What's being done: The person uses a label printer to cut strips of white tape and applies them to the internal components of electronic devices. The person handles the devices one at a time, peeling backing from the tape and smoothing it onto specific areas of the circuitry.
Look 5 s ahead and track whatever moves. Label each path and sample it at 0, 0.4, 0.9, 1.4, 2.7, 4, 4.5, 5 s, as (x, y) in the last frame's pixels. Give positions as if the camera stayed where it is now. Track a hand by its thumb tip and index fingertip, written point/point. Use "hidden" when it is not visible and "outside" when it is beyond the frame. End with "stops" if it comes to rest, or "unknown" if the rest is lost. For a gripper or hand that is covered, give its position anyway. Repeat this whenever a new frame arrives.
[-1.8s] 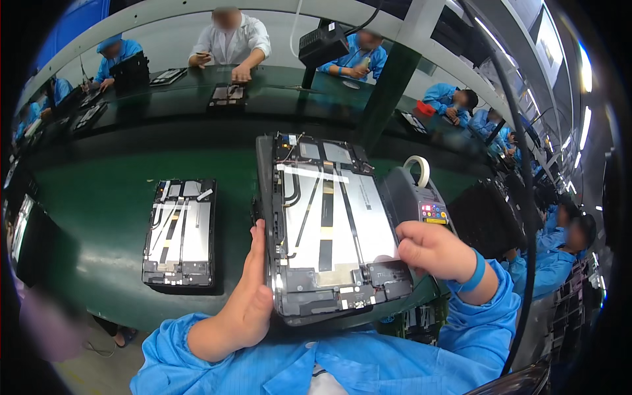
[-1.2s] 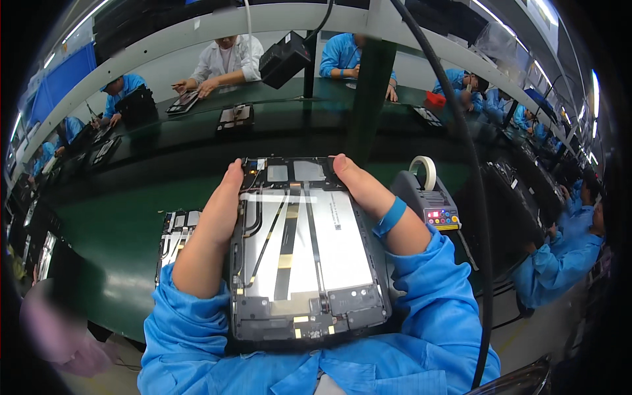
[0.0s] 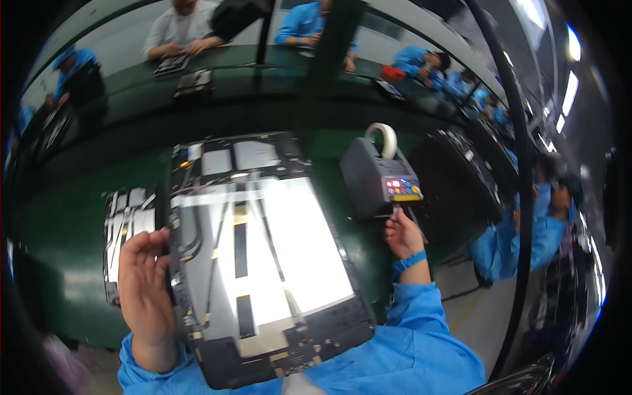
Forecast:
short white tape strip: (396, 210) (357, 223) (216, 265) (186, 156) (186, 139) (203, 174) (198, 166) (199, 167)
short white tape strip: (396, 210) (360, 222) (280, 139) (175, 120) (177, 111) (173, 134) (159, 143) (196, 110)
left hand: (124, 267)/(145, 231) (199, 299)/(182, 250) (211, 284)/(199, 270) (181, 218)/(170, 189) (187, 237)/(183, 190) (190, 239)/(188, 193) (190, 236)/(186, 187) (195, 236)/(190, 186)
right hand: (401, 209)/(393, 216) (366, 235)/(356, 227) (283, 203)/(272, 177) (212, 182)/(184, 141) (208, 157)/(186, 128) (204, 178)/(183, 149) (203, 173)/(179, 146) (209, 146)/(206, 121)

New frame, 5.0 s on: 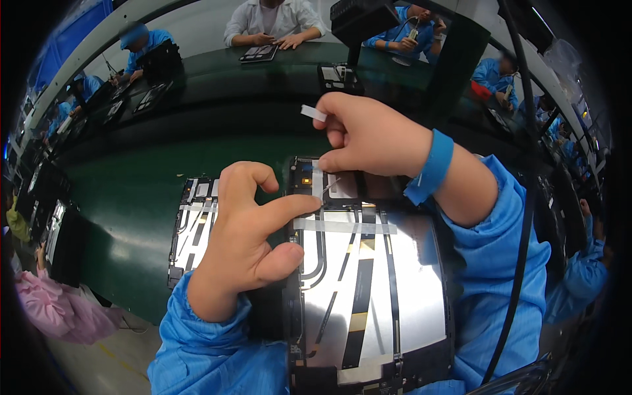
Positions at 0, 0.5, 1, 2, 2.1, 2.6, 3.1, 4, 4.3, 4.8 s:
opened tablet with silver panel: (368, 276) (368, 276) (368, 276) (368, 276) (368, 276) (368, 276) (368, 276) (368, 276) (368, 276) (188, 255)
short white tape strip: (317, 182) hidden hidden hidden hidden hidden hidden hidden (313, 192) (128, 168)
short white tape strip: (314, 114) (446, 214) (462, 202) (428, 136) (411, 143) (402, 141) (406, 131) (405, 193) (409, 199) (210, 138)
left hand: (312, 267)/(303, 201) (395, 221)/(364, 179) (455, 230)/(446, 191) (410, 224)/(420, 200) (406, 224)/(417, 198) (389, 228)/(397, 195) (389, 222)/(393, 189) (389, 197)/(391, 168) (289, 291)/(273, 217) (142, 271)/(151, 216)
right hand: (326, 158)/(324, 128) (460, 229)/(450, 229) (465, 216)/(464, 209) (432, 169)/(420, 147) (419, 177)/(407, 151) (409, 188)/(393, 152) (413, 185)/(402, 149) (406, 196)/(437, 195) (434, 313)/(437, 217) (455, 319)/(443, 225)

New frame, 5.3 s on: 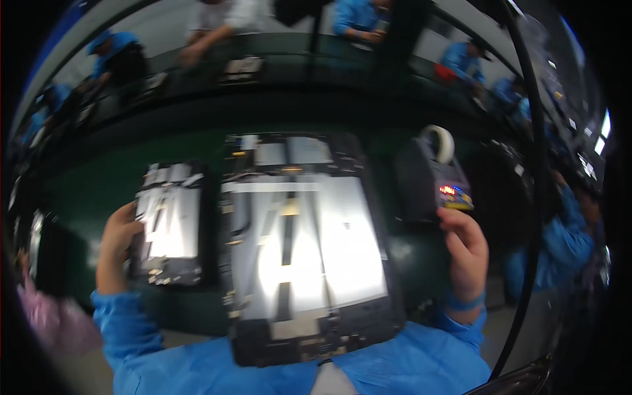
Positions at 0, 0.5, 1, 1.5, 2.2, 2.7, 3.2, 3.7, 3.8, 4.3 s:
short white tape strip: hidden (450, 218) (281, 243) (258, 211) (351, 168) (233, 143) (237, 134) (232, 179) (242, 171) (254, 168)
short white tape strip: hidden (450, 218) (289, 241) (269, 180) (362, 142) (231, 121) (239, 118) (214, 166) (215, 142) (245, 144)
left hand: (143, 230)/(146, 205) (167, 238)/(168, 211) (282, 268)/(273, 247) (257, 230)/(253, 222) (223, 232)/(225, 216) (229, 202)/(227, 174) (227, 208)/(230, 178) (223, 211)/(229, 177) (228, 210)/(234, 176) (234, 209)/(239, 174)
right hand: (450, 237)/(448, 219) (455, 220)/(446, 223) (305, 252)/(305, 252) (283, 195)/(271, 212) (363, 183)/(355, 175) (255, 155)/(249, 136) (258, 155)/(257, 137) (239, 167)/(233, 153) (244, 162)/(239, 144) (255, 160)/(264, 156)

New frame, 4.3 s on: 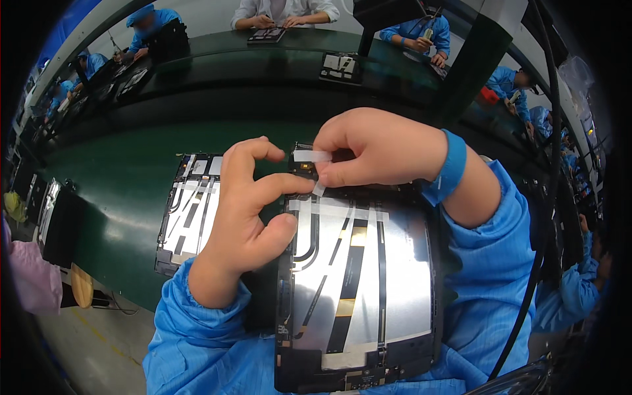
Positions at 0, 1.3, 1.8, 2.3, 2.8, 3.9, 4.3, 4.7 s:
short white tape strip: (311, 156) (317, 140) (327, 155) (445, 151) (414, 130) (394, 188) (388, 196) (394, 195)
left hand: (291, 227)/(300, 187) (295, 226)/(303, 191) (321, 200)/(323, 144) (429, 180)/(424, 155) (391, 212)/(405, 195) (386, 190)/(389, 185) (385, 190)/(389, 184) (369, 203)/(391, 197)
right hand: (323, 177)/(329, 171) (315, 169)/(332, 156) (351, 169)/(353, 166) (471, 163)/(466, 157) (430, 162)/(426, 144) (408, 178)/(412, 184) (401, 190)/(410, 192) (406, 187)/(432, 184)

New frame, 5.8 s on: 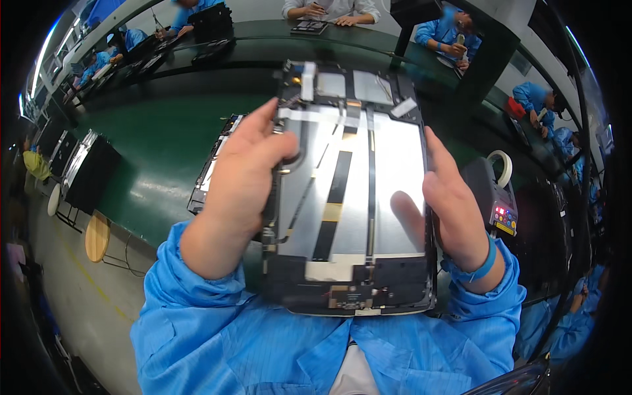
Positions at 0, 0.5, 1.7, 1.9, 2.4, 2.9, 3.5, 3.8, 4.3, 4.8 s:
opened tablet with silver panel: (351, 188) (233, 169) (236, 163) stops
short white tape strip: (308, 81) (225, 118) (231, 120) stops
short white tape strip: (404, 108) (270, 133) stops
short white tape strip: hidden hidden (488, 240) (486, 242) (489, 240) (492, 240) (377, 225) (367, 187) (338, 113) (357, 111)
short white tape strip: hidden hidden hidden hidden hidden (495, 242) (387, 217) (414, 181) (348, 95) (366, 94)
left hand: (289, 134)/(293, 96) (210, 144)/(214, 128) (355, 233)/(322, 165) (347, 235)/(319, 169) (346, 233)/(323, 167) (344, 233)/(326, 169) (366, 247)/(358, 234) (354, 200)/(354, 171) (333, 175)/(338, 153) (334, 176)/(348, 152)
right hand: (416, 182)/(414, 136) (398, 239)/(392, 193) (495, 236)/(483, 245) (497, 242)/(483, 249) (489, 245)/(483, 249) (495, 243)/(486, 243) (392, 238)/(384, 217) (396, 194)/(399, 182) (359, 138)/(358, 115) (373, 133)/(374, 117)

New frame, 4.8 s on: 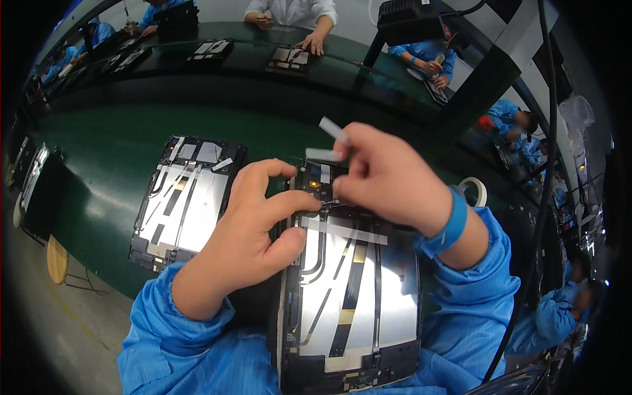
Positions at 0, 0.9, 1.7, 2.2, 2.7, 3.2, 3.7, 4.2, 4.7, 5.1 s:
short white tape strip: (322, 155) (325, 209) (326, 196) (326, 197) (326, 195) (349, 203) hidden hidden hidden hidden
short white tape strip: (335, 131) (313, 179) (312, 169) (318, 160) (325, 155) (354, 200) (449, 186) (406, 160) (410, 185) (390, 216)
left hand: (292, 238)/(309, 208) (289, 239)/(307, 211) (295, 239)/(304, 206) (294, 239)/(310, 212) (287, 232)/(310, 208) (356, 228)/(340, 201) (425, 213)/(427, 187) (380, 229)/(393, 212) (379, 216)/(387, 208) (386, 211)/(386, 203)
right hand: (341, 182)/(343, 161) (326, 206)/(345, 189) (325, 200)/(343, 185) (326, 186)/(336, 184) (318, 189)/(345, 179) (365, 214)/(373, 201) (459, 194)/(454, 194) (405, 194)/(403, 173) (417, 200)/(418, 189) (402, 208)/(403, 209)

